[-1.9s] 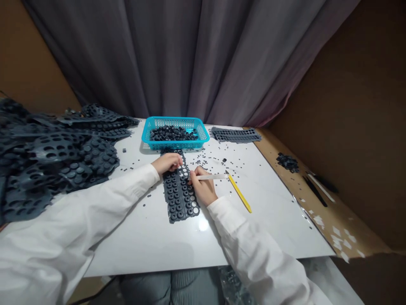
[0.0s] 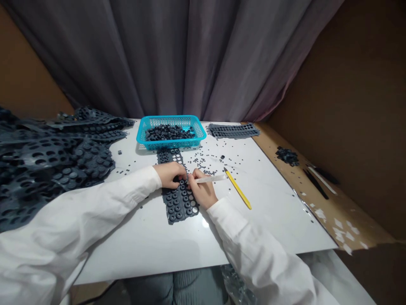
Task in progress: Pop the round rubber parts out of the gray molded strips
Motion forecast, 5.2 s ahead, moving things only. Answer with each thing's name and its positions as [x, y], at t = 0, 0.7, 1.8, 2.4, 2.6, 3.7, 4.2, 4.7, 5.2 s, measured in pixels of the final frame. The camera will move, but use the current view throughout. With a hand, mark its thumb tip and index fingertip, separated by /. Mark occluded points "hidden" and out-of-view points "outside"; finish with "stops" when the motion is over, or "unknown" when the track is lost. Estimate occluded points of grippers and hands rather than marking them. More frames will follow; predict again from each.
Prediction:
long white flat tool: [210, 179] [209, 179] [223, 190] [223, 190] [221, 186] stops
left hand: [178, 183]/[183, 182] [182, 181]/[181, 182] [181, 191]/[180, 185] [181, 192]/[182, 189] stops
right hand: [189, 175]/[193, 184] [190, 174]/[194, 184] [187, 190]/[189, 190] stops

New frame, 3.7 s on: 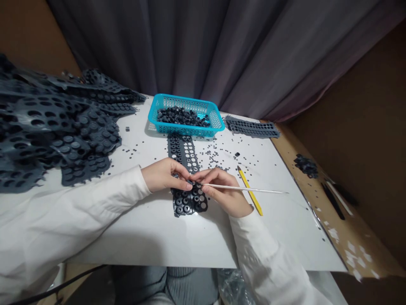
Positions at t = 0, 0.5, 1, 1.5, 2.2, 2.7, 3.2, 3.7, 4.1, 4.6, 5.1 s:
long white flat tool: [245, 189] [246, 190] [245, 191] [245, 192] [244, 192] [245, 195] [244, 196] [245, 197] [245, 197] [245, 188] [250, 185]
left hand: [193, 189]/[192, 185] [194, 188]/[192, 186] [194, 188]/[192, 186] [194, 188]/[193, 184] [194, 188]/[192, 186] [193, 187]/[191, 185] [197, 184]/[192, 185] [195, 184]/[193, 181] [195, 187]/[195, 182] [195, 186]/[195, 180] [199, 189]/[198, 180]
right hand: [204, 188]/[205, 187] [203, 188]/[205, 187] [202, 188]/[205, 187] [204, 187]/[205, 186] [202, 187]/[204, 187] [200, 184]/[203, 185] [201, 184]/[204, 184] [201, 184]/[205, 184] [203, 182]/[206, 182] [208, 178]/[211, 178] [217, 166]/[218, 167]

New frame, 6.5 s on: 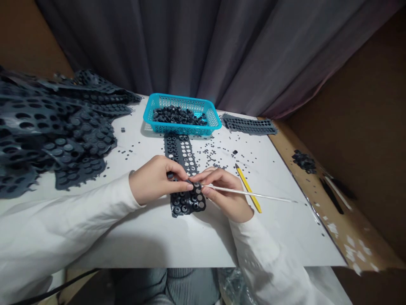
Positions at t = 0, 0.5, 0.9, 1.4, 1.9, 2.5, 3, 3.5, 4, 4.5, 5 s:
long white flat tool: [249, 194] [245, 187] [248, 192] [248, 190] [248, 195] [247, 196] [249, 203] [248, 204] [248, 203] [248, 194] [247, 197]
right hand: [203, 188]/[204, 188] [205, 185]/[207, 184] [202, 189]/[204, 188] [204, 186]/[207, 185] [202, 188]/[204, 187] [200, 189]/[202, 188] [201, 187]/[201, 187] [202, 187]/[203, 187] [203, 184]/[203, 183] [206, 178]/[207, 177] [202, 186]/[202, 185]

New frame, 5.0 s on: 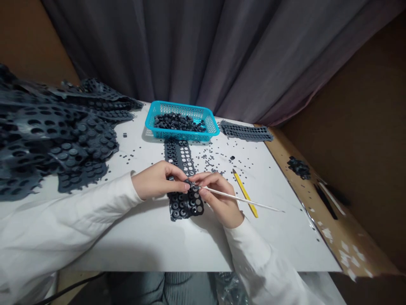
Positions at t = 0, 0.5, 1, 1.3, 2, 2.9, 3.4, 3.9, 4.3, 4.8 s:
left hand: [190, 188]/[189, 189] [191, 188]/[190, 186] [191, 188]/[188, 191] [190, 188]/[187, 192] [189, 188]/[186, 193] [189, 188]/[185, 194] [189, 188]/[184, 194] [189, 189]/[185, 195] [189, 189]/[184, 196] [189, 178]/[185, 184]

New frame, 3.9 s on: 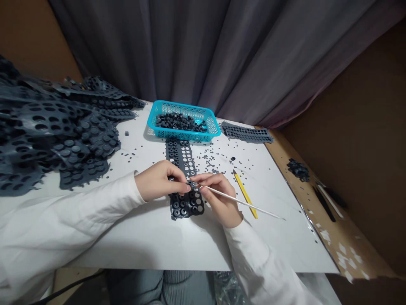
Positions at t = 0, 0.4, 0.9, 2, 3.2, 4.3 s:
long white flat tool: [243, 202] [242, 203] [243, 202] [223, 182] [223, 183] [222, 186]
left hand: [191, 188]/[186, 194] [191, 189]/[185, 196] [191, 178]/[186, 184] [187, 184]/[193, 181] [187, 184]/[191, 184] [190, 181]/[190, 183]
right hand: [203, 188]/[204, 187] [201, 192]/[202, 190] [204, 183]/[205, 183] [199, 182]/[202, 185] stops

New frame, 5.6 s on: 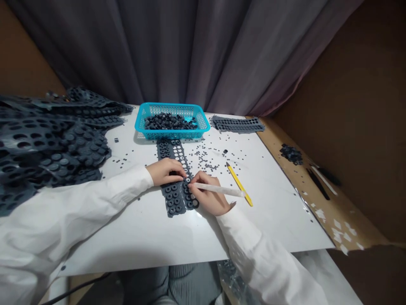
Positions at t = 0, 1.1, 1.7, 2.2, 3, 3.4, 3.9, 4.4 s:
long white flat tool: [218, 189] [222, 188] [221, 190] [220, 189] [220, 193] [227, 190] [227, 192] [236, 193]
small round rubber part: hidden hidden hidden hidden hidden [176, 169] [178, 178] [186, 187]
left hand: [184, 179]/[186, 179] [182, 188]/[184, 188] [184, 188]/[188, 189] [184, 185]/[183, 188] [182, 173]/[182, 175] [175, 167]/[179, 166] [177, 176]/[182, 177] [186, 187]/[188, 184]
right hand: [192, 185]/[194, 188] [196, 188]/[194, 188] [196, 189]/[196, 192] [196, 190]/[195, 192] [196, 190]/[195, 193] [198, 186]/[198, 187] [200, 191]/[200, 193] [202, 194]/[203, 193]

